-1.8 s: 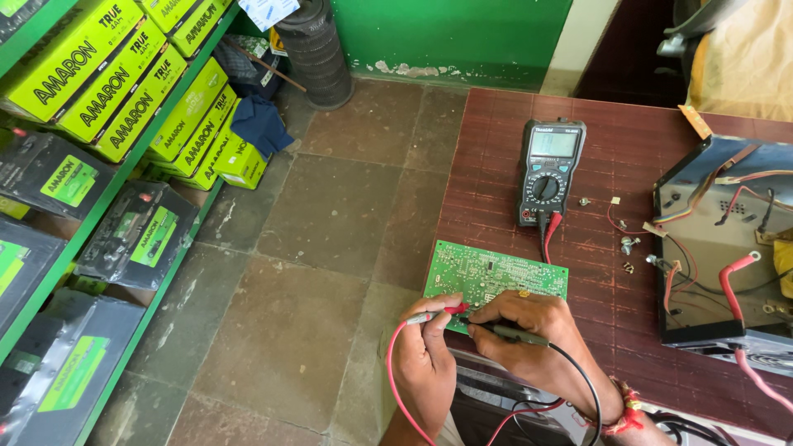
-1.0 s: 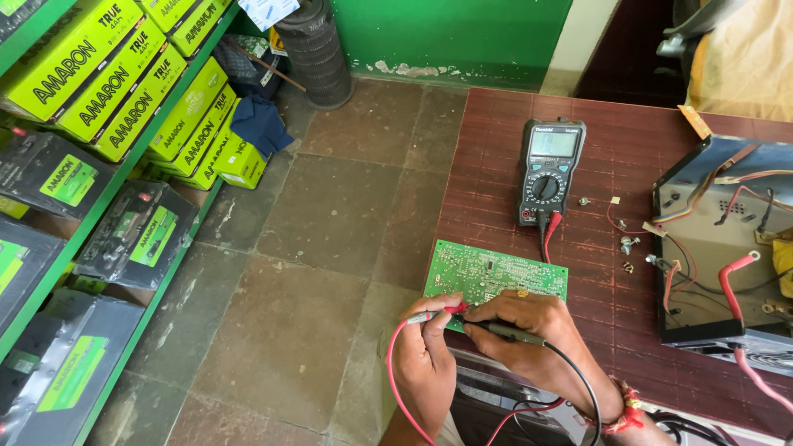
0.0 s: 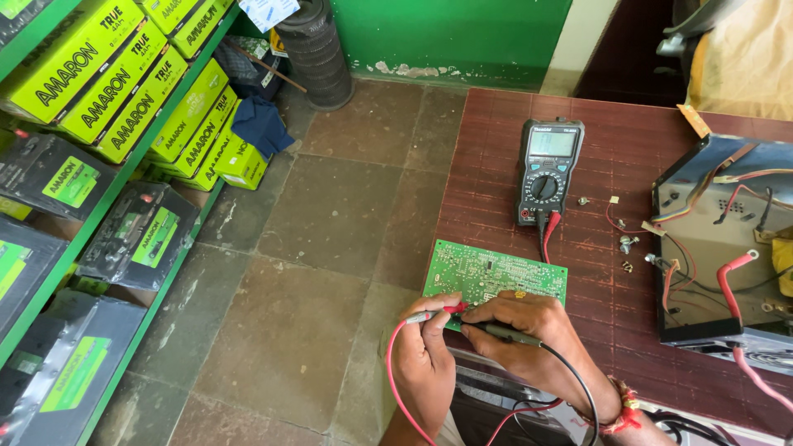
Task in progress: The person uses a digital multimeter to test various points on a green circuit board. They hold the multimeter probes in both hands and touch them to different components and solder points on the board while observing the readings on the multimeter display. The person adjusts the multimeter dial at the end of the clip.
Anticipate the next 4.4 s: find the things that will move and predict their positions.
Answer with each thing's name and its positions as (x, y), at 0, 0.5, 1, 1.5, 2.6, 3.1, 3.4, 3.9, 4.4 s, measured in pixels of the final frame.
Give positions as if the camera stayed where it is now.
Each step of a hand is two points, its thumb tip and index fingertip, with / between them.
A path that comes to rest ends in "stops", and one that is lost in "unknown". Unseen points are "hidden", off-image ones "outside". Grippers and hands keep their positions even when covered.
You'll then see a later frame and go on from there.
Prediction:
red multimeter probe: (436, 313) (435, 315) (461, 342) (549, 425) (598, 438) (622, 398) (653, 320) (629, 125) (590, 141)
black multimeter probe: (502, 332) (526, 337) (689, 410) (582, 428) (648, 445) (677, 419) (713, 360) (631, 147) (589, 154)
left hand: (435, 310)/(443, 300) (435, 313)/(443, 303) (458, 360)/(468, 353) outside (528, 437)/(537, 428) (479, 399)/(483, 387) (466, 367)/(467, 355) (517, 233)/(515, 217) (551, 191)/(545, 187)
right hand: (470, 335)/(469, 319) (494, 341)/(493, 325) (681, 410)/(666, 394) outside outside (616, 421)/(652, 430) (648, 353)/(692, 346) (609, 123)/(621, 113) (586, 131)/(572, 130)

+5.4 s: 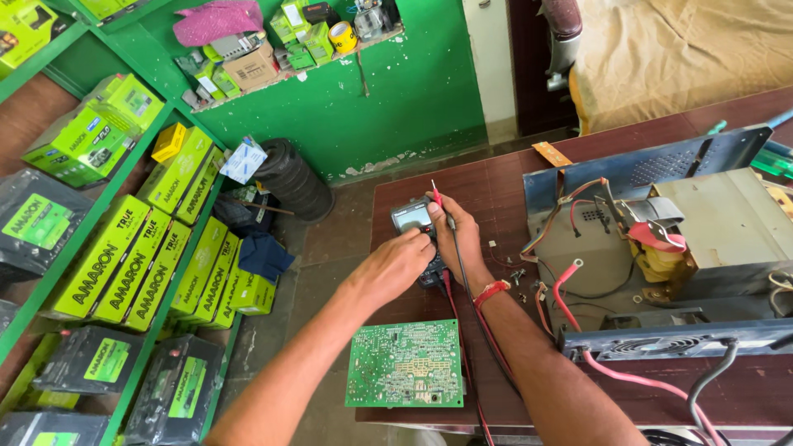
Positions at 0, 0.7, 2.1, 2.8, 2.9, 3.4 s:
red multimeter probe: (442, 208) (439, 209) (437, 212) (438, 229) (433, 231) (403, 272)
black multimeter probe: (449, 219) (446, 220) (445, 226) (449, 208) (445, 207) (395, 260)
digital multimeter: (420, 238) (414, 245) (418, 248) (386, 256) stops
left hand: (419, 261)/(423, 260) (426, 257)/(418, 265) (430, 266)/(416, 265) (370, 371)/(343, 331) (356, 388)/(327, 350) (313, 406)/(294, 392)
right hand: (432, 205)/(429, 197) (428, 207)/(424, 197) (427, 210)/(427, 199) (444, 219)/(445, 198) (442, 221)/(441, 197) (429, 259)/(426, 241)

